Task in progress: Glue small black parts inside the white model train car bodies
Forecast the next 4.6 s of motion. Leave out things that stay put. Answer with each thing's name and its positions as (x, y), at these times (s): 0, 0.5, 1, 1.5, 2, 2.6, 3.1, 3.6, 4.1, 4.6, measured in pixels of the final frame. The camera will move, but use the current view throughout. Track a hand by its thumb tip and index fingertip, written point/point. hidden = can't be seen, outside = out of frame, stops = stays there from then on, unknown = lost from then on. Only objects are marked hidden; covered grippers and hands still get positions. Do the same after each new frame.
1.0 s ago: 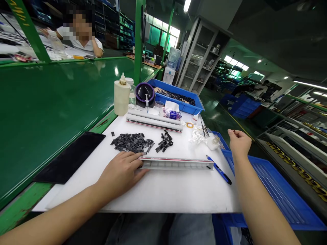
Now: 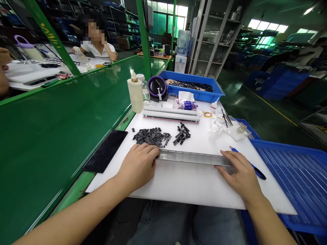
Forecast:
white model train car body with red stripe: (190, 158) (189, 158) (166, 118) (170, 150) (165, 152) stops
small black rectangular part: hidden hidden hidden hidden hidden hidden (189, 131) (202, 139) (209, 144) (210, 142)
left hand: (152, 159)/(157, 159) (151, 157)/(155, 160) (173, 153)/(158, 121) (163, 159)/(178, 144) (182, 140)/(179, 141) (176, 138)/(176, 139) (188, 133)/(186, 135) (200, 141)/(202, 140) (208, 148)/(210, 149) (204, 145)/(206, 146)
right hand: (217, 166)/(220, 152) (215, 166)/(217, 152) (204, 159)/(204, 148) (243, 126)/(234, 130) (209, 137)/(209, 148) (208, 138)/(212, 147) (210, 136)/(206, 137) (210, 136)/(208, 139) (215, 140)/(213, 144) (215, 142)/(215, 145)

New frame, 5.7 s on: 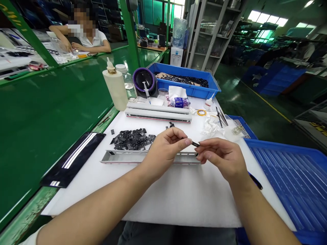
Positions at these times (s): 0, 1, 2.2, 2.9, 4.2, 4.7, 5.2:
white model train car body with red stripe: (148, 157) (148, 157) (148, 157) (148, 157) (136, 162) (138, 158) (136, 156)
small white glue bottle: hidden hidden hidden (207, 142) (207, 142) (207, 136) (252, 132)
small black rectangular part: (195, 144) (202, 158) (199, 153) (210, 156) stops
left hand: (194, 141)/(186, 141) (199, 160)/(206, 162) (201, 156)/(204, 156) (147, 129)/(145, 139) (176, 160)/(188, 153) (183, 160)/(191, 157) (184, 153)/(193, 153)
right hand: (202, 154)/(198, 145) (212, 156)/(210, 157) (205, 156)/(205, 156) (226, 139)/(225, 141) (225, 135)/(224, 134) (206, 139)/(207, 133) (254, 133)/(248, 126)

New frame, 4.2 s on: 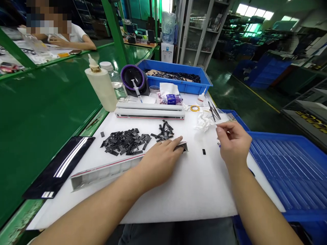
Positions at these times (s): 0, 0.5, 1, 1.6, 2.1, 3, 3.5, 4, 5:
white model train car body with red stripe: (130, 164) (137, 161) (142, 161) (141, 160) (140, 162) stops
small white glue bottle: (199, 137) (200, 132) (240, 124) (219, 144) (213, 143) (212, 143) (213, 142) (213, 142) (219, 124)
left hand: (171, 158)/(182, 150) (177, 157)/(185, 154) (178, 150)/(187, 149) (180, 155)/(186, 153) stops
right hand: (216, 129)/(216, 128) (199, 134)/(200, 128) (243, 125)/(238, 119) (209, 139)/(206, 149) (203, 139)/(203, 150) (202, 138)/(202, 150) (202, 137)/(203, 149) (203, 137)/(203, 149) (217, 125)/(217, 118)

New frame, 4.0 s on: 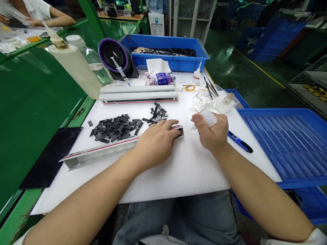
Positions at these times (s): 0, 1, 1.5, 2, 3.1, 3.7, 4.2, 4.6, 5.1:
white model train car body with red stripe: (124, 148) (123, 148) (124, 148) (118, 145) (122, 146) (121, 146) (119, 147) stops
small white glue bottle: (206, 120) (214, 99) (191, 113) (189, 116) stops
thin needle applicator tool: hidden hidden hidden (237, 90) (194, 129) (191, 129) (237, 111) (254, 76) (232, 91)
right hand: (193, 115)/(195, 128) (211, 100)/(211, 93) (189, 119)/(189, 110) (237, 88)/(241, 86) (200, 125)/(202, 130) (197, 126)/(197, 129) (250, 108)/(250, 111) (255, 70)/(253, 74) (232, 92)/(236, 89)

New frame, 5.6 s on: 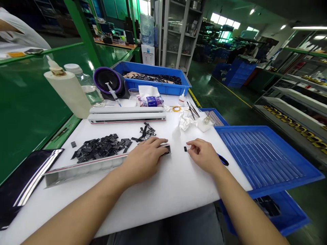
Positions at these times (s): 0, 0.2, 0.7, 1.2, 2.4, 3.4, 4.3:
white model train car body with red stripe: (110, 165) (110, 163) (112, 163) (118, 166) (144, 172) (153, 162) (153, 164)
small white glue bottle: (176, 135) (176, 135) (176, 135) (176, 135) (176, 135) (182, 129) (144, 132)
left hand: (159, 155)/(168, 153) (159, 152)/(168, 151) (162, 154)/(169, 152) (164, 154)/(171, 147) (104, 190)/(102, 165) (91, 189)/(108, 178) (117, 181)/(109, 182)
right hand: (189, 150)/(185, 145) (188, 151)/(183, 146) (190, 152)/(184, 148) (197, 147)/(195, 151) (111, 198)/(102, 204) (178, 136)/(182, 122) (137, 131)/(133, 135)

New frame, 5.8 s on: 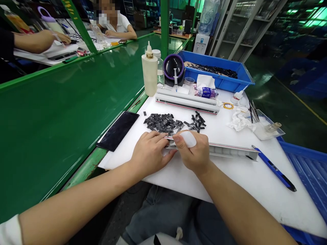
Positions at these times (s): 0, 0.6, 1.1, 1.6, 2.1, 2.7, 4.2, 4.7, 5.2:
small white glue bottle: (186, 139) (188, 139) (189, 138) (190, 137) (216, 129) (248, 115) (230, 128) stops
thin needle applicator tool: hidden hidden hidden hidden hidden hidden outside (183, 139) (176, 144)
right hand: (175, 136)/(175, 144) (176, 135)/(177, 144) (177, 135)/(179, 145) (178, 135)/(179, 145) (213, 118)/(200, 127) (245, 120)/(247, 112) (271, 112)/(266, 114) (182, 142)/(179, 142) (176, 145)/(173, 143)

